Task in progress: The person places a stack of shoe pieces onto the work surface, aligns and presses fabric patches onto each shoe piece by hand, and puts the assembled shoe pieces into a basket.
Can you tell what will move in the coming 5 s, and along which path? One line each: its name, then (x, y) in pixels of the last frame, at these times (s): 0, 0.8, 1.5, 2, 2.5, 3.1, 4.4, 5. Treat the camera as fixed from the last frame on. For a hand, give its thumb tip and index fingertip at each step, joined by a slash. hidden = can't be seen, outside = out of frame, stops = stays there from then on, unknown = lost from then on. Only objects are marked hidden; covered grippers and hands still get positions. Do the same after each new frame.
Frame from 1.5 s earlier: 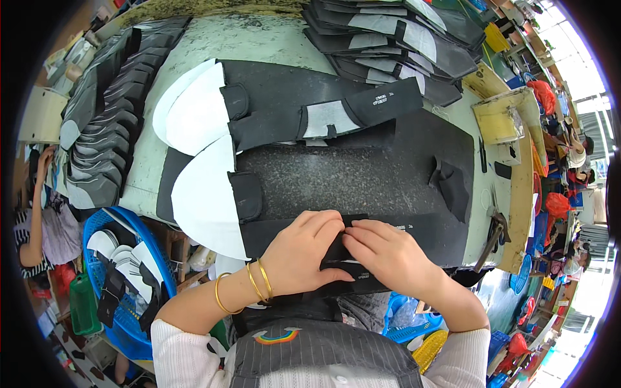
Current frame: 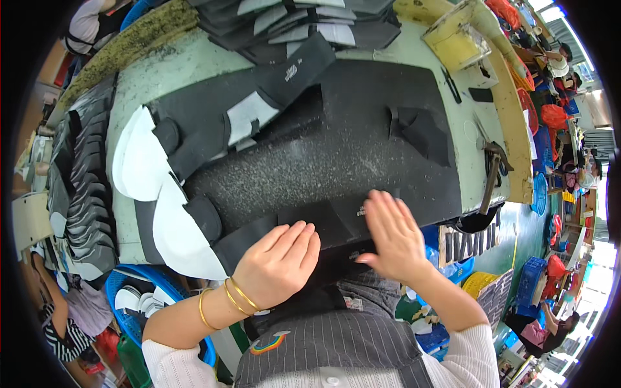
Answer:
black shoe upper with white toe: (272, 233) (262, 229) (297, 291) stops
black shoe upper with white toe: (213, 134) (213, 134) (231, 122) (258, 221) (265, 221) (253, 228) stops
black fabric patch: (310, 223) (312, 220) (324, 275) (324, 275) (324, 275) (324, 275) (324, 275) hidden
black fabric patch: (420, 133) (420, 133) (416, 127) (441, 166) (387, 214) (315, 208) (317, 216) (321, 220)
left hand: (305, 254)/(310, 239) (291, 248)/(303, 229) (260, 129)/(252, 113) (300, 245)/(297, 225) (307, 240)/(302, 229) (294, 246)/(273, 197) (301, 247)/(303, 218) (300, 248)/(306, 232)
right hand: (357, 260)/(368, 203) (330, 250)/(323, 222) (423, 136)/(432, 123) (442, 165)/(442, 153) (399, 222)/(410, 204) (332, 201)/(328, 169) (334, 235)/(313, 217) (336, 248)/(321, 229)

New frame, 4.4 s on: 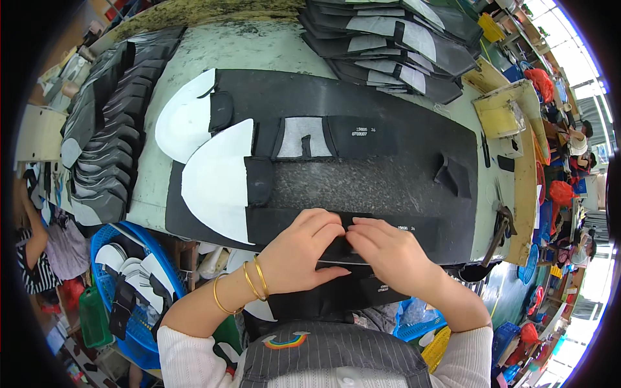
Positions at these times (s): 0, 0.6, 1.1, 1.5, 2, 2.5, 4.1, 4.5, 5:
black shoe upper with white toe: (291, 227) (291, 227) (297, 226) (315, 294) stops
black shoe upper with white toe: (270, 136) (270, 136) (270, 136) (270, 136) (320, 218) (312, 230) (296, 224) stops
black fabric patch: (345, 234) (345, 235) (339, 228) (346, 289) stops
black fabric patch: (453, 176) (453, 176) (453, 176) (445, 170) (464, 176) (438, 220) (419, 243) (388, 220) (346, 237)
left hand: (332, 259)/(344, 232) (329, 259)/(340, 246) (316, 244)/(331, 236) (351, 255)/(357, 241) (366, 245)/(373, 225) (421, 234)/(423, 218) (342, 245)/(342, 237) (346, 245)/(343, 236) (327, 237)/(310, 195)
right hand: (365, 255)/(353, 234) (363, 267)/(355, 247) (357, 258)/(355, 241) (452, 172)/(459, 161) (458, 181)/(471, 177) (425, 229)/(428, 214) (436, 242)/(443, 219) (414, 225)/(417, 208) (366, 233)/(373, 208)

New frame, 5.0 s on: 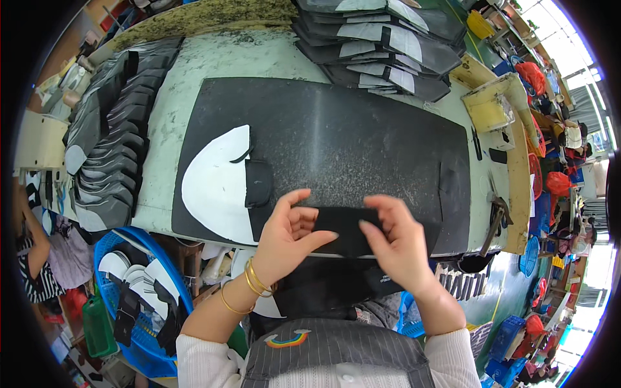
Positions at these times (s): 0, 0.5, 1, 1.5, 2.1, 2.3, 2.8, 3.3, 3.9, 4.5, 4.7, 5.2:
black shoe upper with white toe: (296, 229) (296, 229) (296, 229) (296, 229) (296, 229) (296, 229) (296, 229) (297, 221) (312, 272) hidden hidden hidden
black fabric patch: (344, 230) (342, 228) (346, 226) (343, 225) (346, 231) (345, 223) (345, 223) (339, 225) (344, 274) hidden hidden hidden
stack of black and white shoe uppers: (330, 289) (330, 289) (330, 289) (330, 289) (330, 289) (330, 289) (330, 289) (330, 289) (323, 275) (252, 308) (144, 341) (184, 285)
left hand: (327, 232)/(309, 193) (325, 222)/(313, 195) (330, 245)/(343, 225) (327, 252)/(339, 237) (326, 254)/(331, 251) (326, 247)/(336, 243) (331, 242)/(336, 239) (311, 230)/(324, 222) (340, 299)/(335, 253) (258, 332)/(239, 297) (169, 371)/(151, 353) (186, 292)/(178, 288)
right hand: (363, 226)/(368, 202) (360, 227)/(371, 202) (368, 256)/(359, 221) (370, 243)/(356, 231) (367, 264)/(387, 217) (434, 236)/(463, 195) (440, 239)/(461, 198) (365, 246)/(353, 224) (363, 308)/(382, 288) (301, 310)/(301, 262) (284, 263)/(275, 251) (339, 255)/(337, 256)

